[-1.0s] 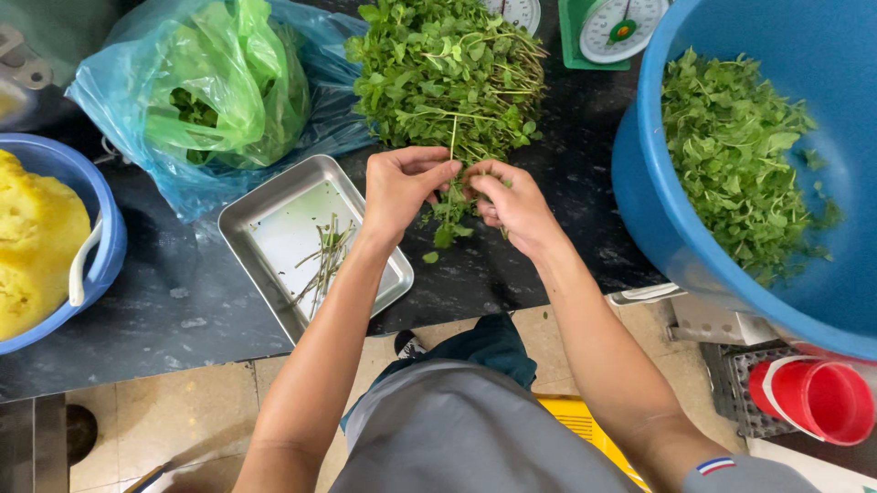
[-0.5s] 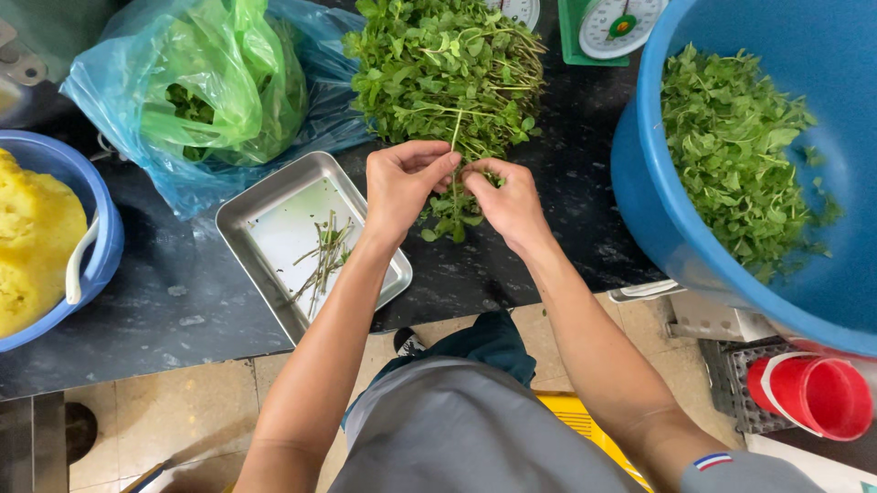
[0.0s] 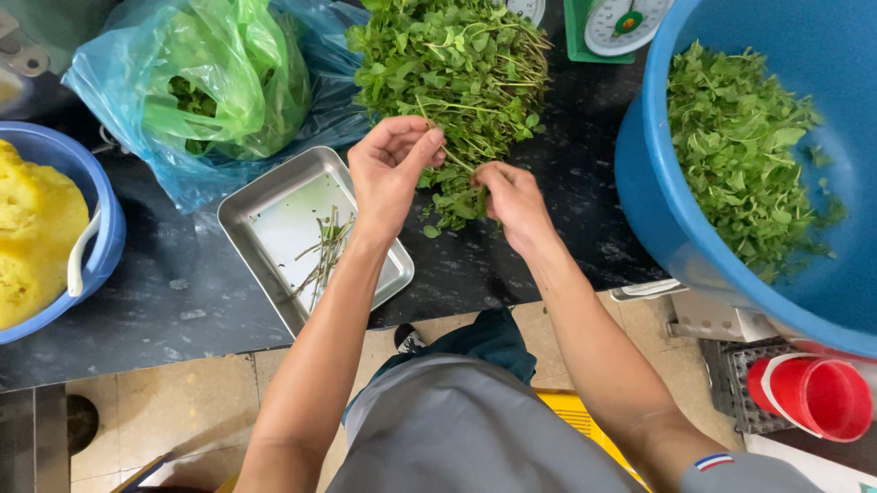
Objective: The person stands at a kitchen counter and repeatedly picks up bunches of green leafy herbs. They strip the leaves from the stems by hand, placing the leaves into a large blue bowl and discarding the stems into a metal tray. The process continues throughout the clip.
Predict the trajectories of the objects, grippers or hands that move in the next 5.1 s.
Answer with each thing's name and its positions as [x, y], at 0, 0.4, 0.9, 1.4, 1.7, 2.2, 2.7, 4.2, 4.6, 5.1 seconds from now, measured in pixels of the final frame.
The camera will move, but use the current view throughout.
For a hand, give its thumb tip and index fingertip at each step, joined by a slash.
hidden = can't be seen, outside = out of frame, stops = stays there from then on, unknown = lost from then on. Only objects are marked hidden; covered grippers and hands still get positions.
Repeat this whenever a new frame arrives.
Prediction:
green herb sprig: [449, 151] [371, 231] hidden hidden hidden hidden hidden hidden hidden hidden
green herb sprig: hidden hidden [489, 173] [481, 170] [465, 163] [466, 165] [348, 252] hidden hidden hidden
green herb sprig: hidden hidden hidden hidden hidden hidden hidden [476, 172] [458, 179] [465, 180]
handful of herb leaves: [511, 184] [525, 187] [536, 177] [522, 170] [501, 182] [497, 191] [525, 177] [537, 136] [497, 171] [497, 184]
left hand: [433, 135]/[428, 125] [362, 242]/[366, 237] [400, 198]/[395, 188] [469, 178]/[468, 167] [460, 168]/[463, 167] [461, 165]/[464, 161] [349, 260]/[345, 246] [473, 154]/[469, 140] [461, 138]/[456, 138] [463, 137]/[454, 132]
right hand: [478, 173]/[467, 180] [525, 163]/[516, 167] [511, 177]/[516, 169] [500, 159]/[503, 145] [474, 172]/[471, 172] [495, 169]/[485, 175] [512, 183]/[516, 171] [504, 124]/[504, 126] [468, 167]/[473, 161] [496, 155]/[484, 161]

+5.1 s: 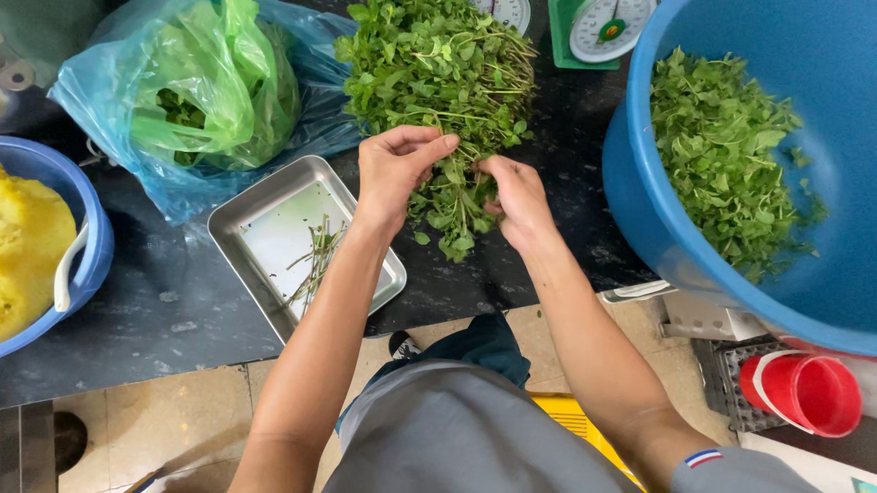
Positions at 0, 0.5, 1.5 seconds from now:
right hand: [486, 161]/[475, 166] [463, 177]/[475, 181] [457, 192]/[456, 190]

